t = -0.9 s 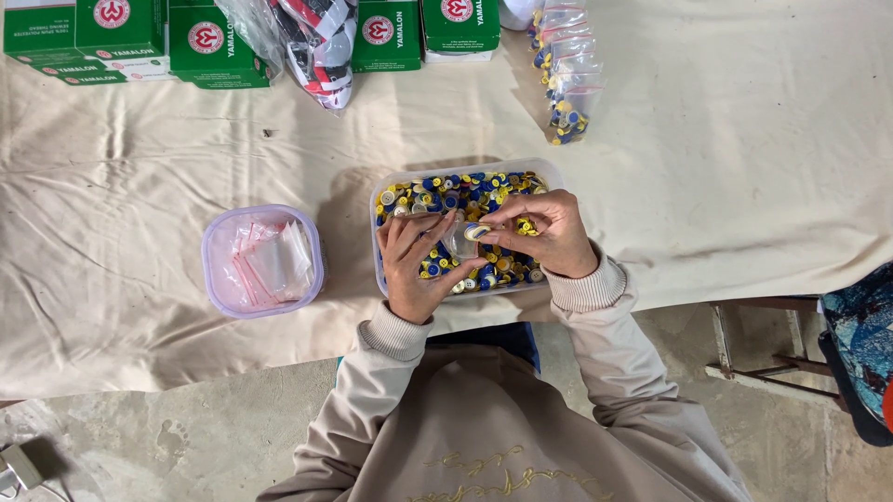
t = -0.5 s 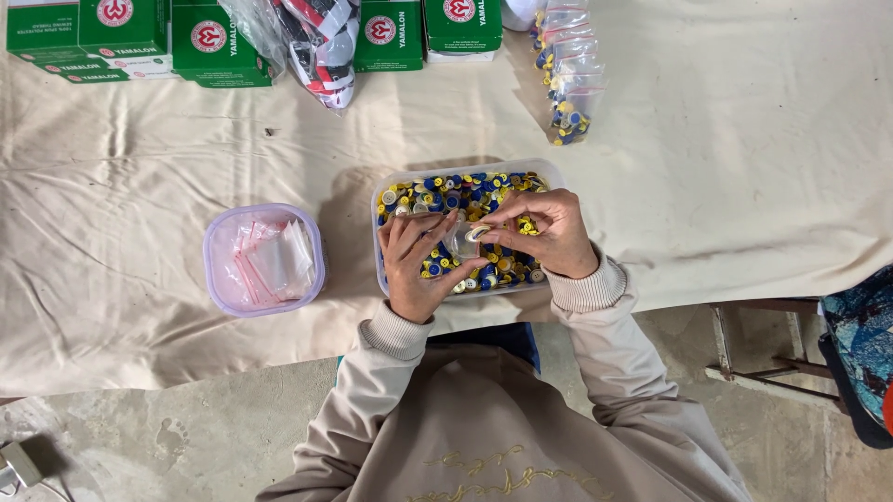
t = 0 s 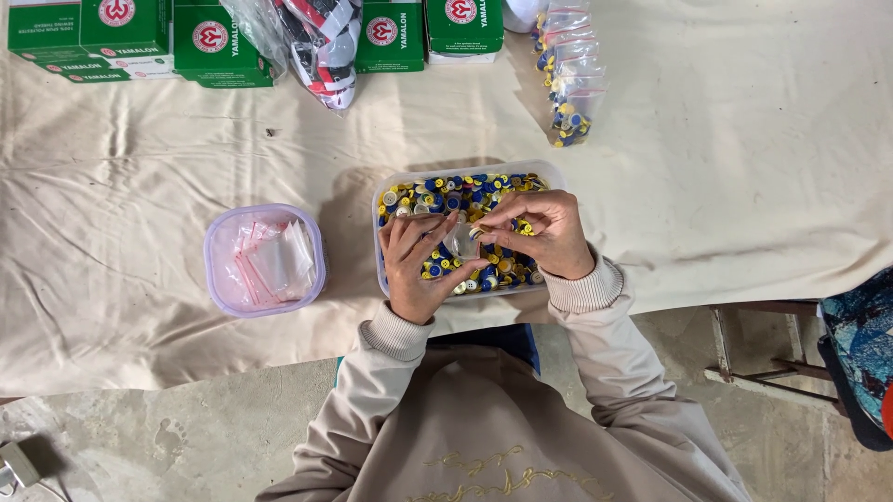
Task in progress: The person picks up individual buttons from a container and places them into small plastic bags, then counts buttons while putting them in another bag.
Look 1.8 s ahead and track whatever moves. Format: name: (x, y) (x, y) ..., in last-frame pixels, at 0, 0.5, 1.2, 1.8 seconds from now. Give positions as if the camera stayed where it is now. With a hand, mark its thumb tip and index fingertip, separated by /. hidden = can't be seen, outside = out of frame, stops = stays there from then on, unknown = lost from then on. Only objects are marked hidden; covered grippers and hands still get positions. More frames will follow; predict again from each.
cream white button: (476, 231) (479, 228) (453, 246) (454, 246)
right hand: (482, 235)/(483, 223) (483, 228)/(487, 216) (513, 204)/(504, 191) (506, 216)/(505, 213)

